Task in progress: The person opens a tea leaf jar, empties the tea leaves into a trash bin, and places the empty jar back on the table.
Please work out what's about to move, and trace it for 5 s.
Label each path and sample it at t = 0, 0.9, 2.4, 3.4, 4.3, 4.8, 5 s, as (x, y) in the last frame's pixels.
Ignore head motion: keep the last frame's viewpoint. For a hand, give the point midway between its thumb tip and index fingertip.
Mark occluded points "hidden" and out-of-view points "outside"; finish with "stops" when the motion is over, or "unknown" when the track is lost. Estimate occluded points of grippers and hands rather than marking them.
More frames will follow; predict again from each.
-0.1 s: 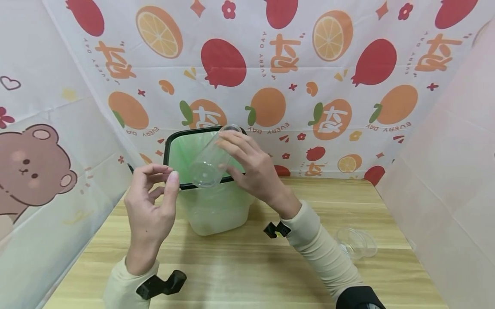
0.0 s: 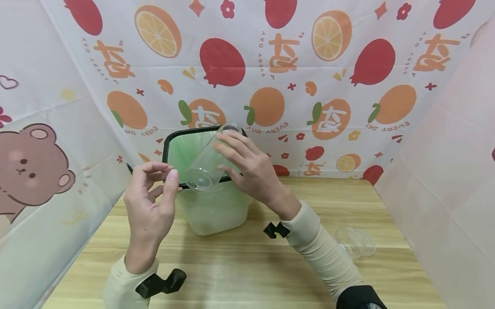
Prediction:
clear plastic jar: (213, 159) (215, 170) (220, 183) (251, 212) (272, 228) (275, 226) (277, 227)
left hand: (157, 170) (179, 176) (208, 196) (244, 226) (261, 239) (264, 236) (266, 235)
right hand: (202, 157) (199, 171) (215, 166) (254, 186) (310, 195) (320, 201) (322, 203)

